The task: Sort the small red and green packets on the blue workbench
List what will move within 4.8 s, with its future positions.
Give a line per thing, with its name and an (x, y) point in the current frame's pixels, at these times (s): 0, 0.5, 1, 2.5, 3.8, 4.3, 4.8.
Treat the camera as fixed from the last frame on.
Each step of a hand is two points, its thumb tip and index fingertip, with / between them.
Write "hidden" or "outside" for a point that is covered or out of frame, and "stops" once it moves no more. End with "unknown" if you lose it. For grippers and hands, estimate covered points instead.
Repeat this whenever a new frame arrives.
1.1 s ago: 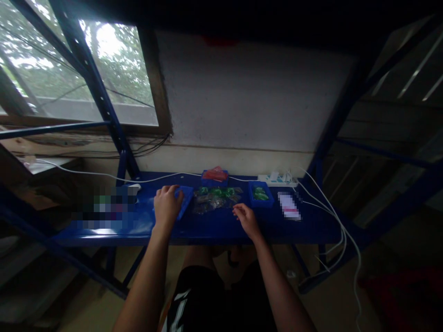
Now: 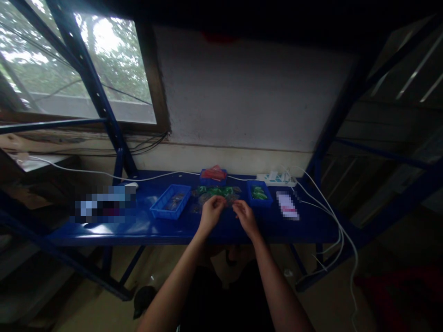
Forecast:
small clear plastic packet: (227, 202) (229, 210) (232, 211) (233, 214) (234, 219) (233, 216) (230, 217)
left hand: (224, 201)/(224, 202) (230, 208)/(230, 208) (232, 210)/(232, 211) (233, 214)/(232, 216) (234, 214)/(231, 220) (232, 211)/(232, 216) (231, 207)/(231, 212)
right hand: (233, 206)/(232, 204) (231, 208)/(231, 210) (233, 210)/(234, 214) (235, 210)/(234, 212) (235, 211)/(237, 216) (234, 208)/(234, 213) (232, 209)/(231, 213)

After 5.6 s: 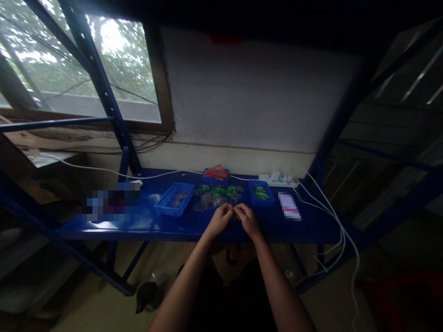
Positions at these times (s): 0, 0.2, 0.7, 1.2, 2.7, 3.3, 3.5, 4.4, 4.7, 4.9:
small clear plastic packet: hidden hidden hidden hidden hidden (209, 198) (216, 200) (231, 205) stops
left hand: (235, 208)/(232, 213) (236, 209)/(233, 212) (233, 207)/(232, 211) (233, 206)/(233, 209) (192, 195)/(191, 193) (207, 200)/(209, 201) (214, 197)/(216, 199) (230, 206)/(228, 210) stops

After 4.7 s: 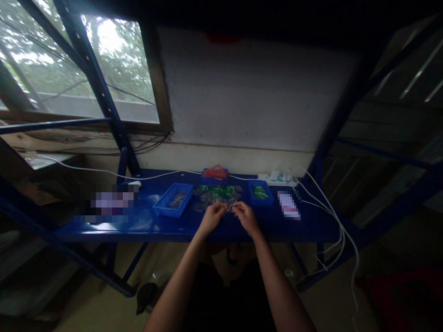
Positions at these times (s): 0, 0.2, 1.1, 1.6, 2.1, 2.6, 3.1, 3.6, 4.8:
left hand: (229, 206)/(227, 211) (229, 206)/(227, 211) (227, 205)/(229, 205) (228, 204)/(227, 198) (230, 208)/(229, 212) (230, 207)/(229, 212) (229, 209)/(231, 210) (230, 210)/(234, 209) (231, 211)/(232, 213)

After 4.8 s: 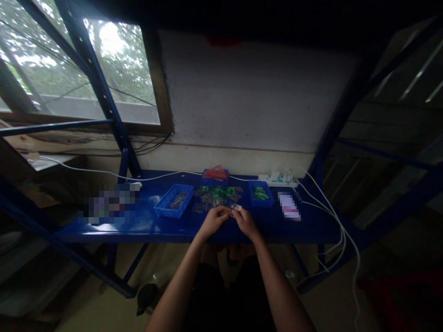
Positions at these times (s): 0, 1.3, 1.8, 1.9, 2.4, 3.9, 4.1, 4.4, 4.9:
small clear plastic packet: (235, 209) (230, 207) (224, 208) (206, 198) hidden hidden hidden hidden hidden
small clear plastic packet: hidden hidden hidden hidden (203, 207) (231, 210) stops
left hand: (231, 212)/(232, 214) (227, 202)/(225, 209) (221, 203)/(220, 206) (202, 193)/(201, 195) (205, 210)/(206, 207) (231, 210)/(231, 211) (233, 212)/(232, 214) (232, 211)/(229, 212) (232, 213)/(230, 217)
right hand: (233, 209)/(232, 215) (235, 207)/(233, 206) (236, 209)/(231, 201) (236, 208)/(232, 201) (235, 209)/(231, 207) (232, 211)/(231, 213) (232, 210)/(233, 213) (232, 209)/(231, 211) (231, 211)/(232, 215)

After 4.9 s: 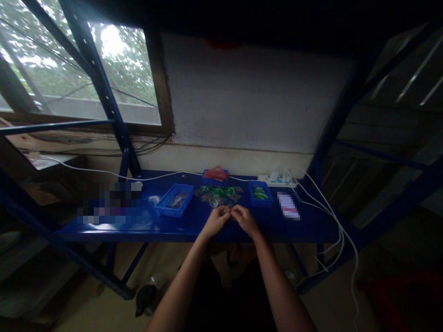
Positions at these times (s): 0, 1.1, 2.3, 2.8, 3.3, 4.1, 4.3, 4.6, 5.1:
left hand: (232, 212)/(230, 216) (231, 210)/(228, 210) (228, 202)/(227, 211) (230, 207)/(229, 210) (231, 208)/(229, 203) (233, 210)/(232, 210) (232, 209)/(231, 212) (232, 209)/(229, 211) (226, 200)/(228, 210)
right hand: (231, 211)/(231, 214) (233, 208)/(232, 210) (236, 206)/(232, 203) (232, 209)/(231, 208) (233, 209)/(231, 209) (233, 208)/(232, 207) (233, 208)/(232, 208) (233, 208)/(231, 209) (235, 208)/(233, 205)

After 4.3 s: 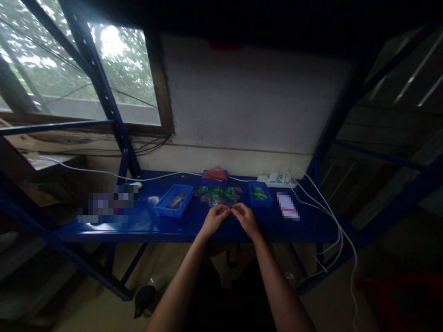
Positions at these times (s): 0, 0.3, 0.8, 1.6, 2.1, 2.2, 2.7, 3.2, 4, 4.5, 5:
small clear plastic packet: (230, 210) (230, 209) (227, 211) (232, 208) (218, 205) (203, 197) hidden hidden hidden hidden hidden
small clear plastic packet: hidden hidden hidden hidden hidden (216, 210) (219, 210) (230, 211) (235, 213) (232, 207) (231, 212)
left hand: (231, 210)/(230, 212) (231, 210)/(229, 212) (226, 200)/(227, 210) (230, 207)/(231, 205) (214, 200)/(213, 199) (200, 193)/(200, 192) (220, 214)/(216, 213) (229, 203)/(230, 210) (235, 211)/(232, 215) stops

